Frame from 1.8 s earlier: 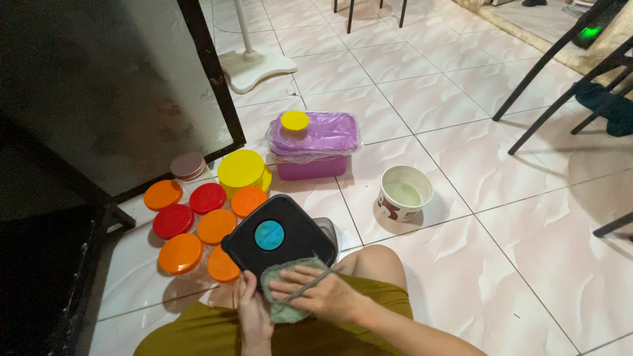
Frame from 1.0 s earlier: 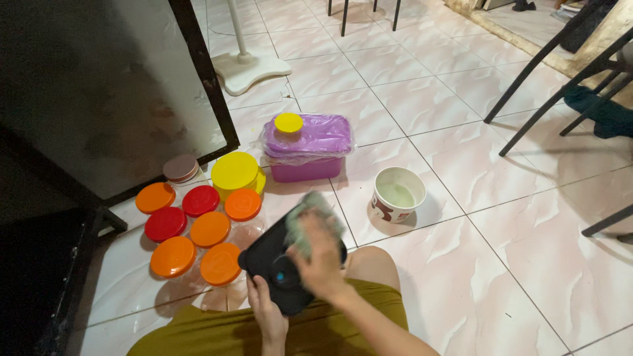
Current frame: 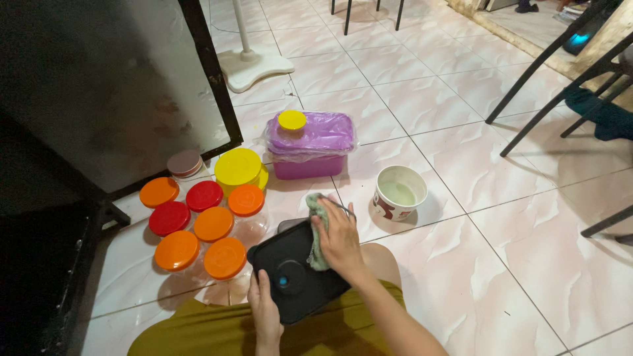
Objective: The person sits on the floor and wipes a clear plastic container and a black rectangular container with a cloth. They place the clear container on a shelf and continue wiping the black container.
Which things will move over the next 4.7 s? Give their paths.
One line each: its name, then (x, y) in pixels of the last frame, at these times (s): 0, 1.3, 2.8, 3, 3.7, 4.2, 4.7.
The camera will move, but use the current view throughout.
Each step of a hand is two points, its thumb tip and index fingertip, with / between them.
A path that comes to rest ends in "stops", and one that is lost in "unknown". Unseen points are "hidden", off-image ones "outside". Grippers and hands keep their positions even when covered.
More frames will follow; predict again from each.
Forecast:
black rectangular container lid with blue valve: (298, 271) (285, 263) (272, 218) (245, 201) (237, 194) (242, 196) (248, 202)
gray-green cloth: (319, 230) (316, 224) (300, 192) (296, 204) (288, 178) (293, 183) (293, 181)
left hand: (259, 270)/(265, 258) (250, 266)/(255, 257) (245, 209)/(251, 203) (220, 203)/(222, 198) (213, 215)/(221, 211) (218, 214)/(224, 208) (211, 204)/(222, 197)
right hand: (311, 216)/(315, 199) (307, 217)/(309, 211) (292, 174)/(297, 180) (291, 188)/(291, 191) (284, 175)/(285, 174) (289, 177)/(293, 175) (290, 173)/(305, 169)

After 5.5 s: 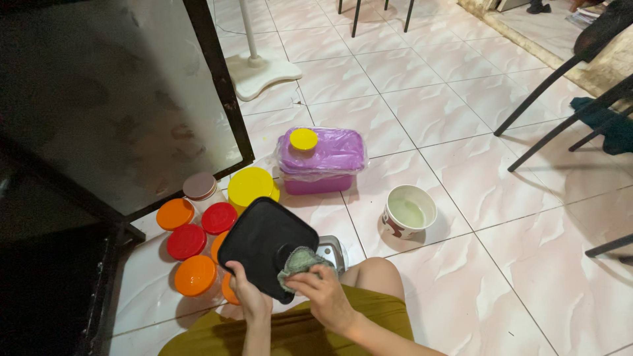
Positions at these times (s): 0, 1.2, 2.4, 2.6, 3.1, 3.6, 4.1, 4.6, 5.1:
black rectangular container lid with blue valve: (268, 248) (271, 253) (290, 265) (292, 263) (280, 255) (299, 271) (291, 272) (296, 278) (285, 266)
gray-green cloth: (302, 265) (314, 250) (281, 253) (285, 245) (301, 283) (305, 252) (320, 236) (300, 231) (283, 273)
left hand: (226, 261)/(247, 249) (228, 255)/(244, 248) (244, 260)/(266, 251) (247, 260)/(265, 251) (231, 260)/(250, 249) (252, 253)/(267, 245) (247, 261)/(267, 258) (253, 260)/(267, 258) (232, 262)/(257, 251)
right hand: (310, 290)/(289, 283) (313, 268)/(306, 253) (269, 270)/(257, 252) (272, 262)/(263, 238) (306, 307)/(284, 292) (307, 270)/(286, 265) (321, 255)/(310, 232) (305, 247)/(289, 231) (275, 301)/(257, 281)

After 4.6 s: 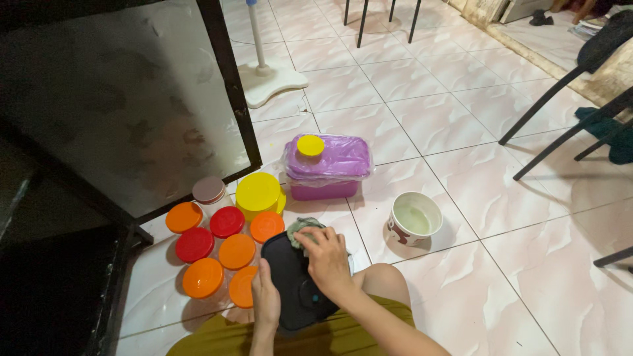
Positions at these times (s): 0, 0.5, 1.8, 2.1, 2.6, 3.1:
black rectangular container lid with blue valve: (302, 280) (290, 268) (266, 258) (276, 261) (278, 264) (263, 255)
gray-green cloth: (306, 233) (289, 274) (297, 245) (286, 263) (280, 267) (305, 261)
left hand: (260, 262)/(273, 261) (239, 263)/(263, 253) (224, 258)/(227, 249) (236, 253)/(241, 248) (237, 252)/(247, 250) (213, 265)/(225, 251)
right hand: (310, 249)/(295, 233) (281, 301)/(264, 282) (307, 258)/(291, 251) (289, 284)/(275, 286) (287, 286)/(273, 288) (305, 274)/(297, 257)

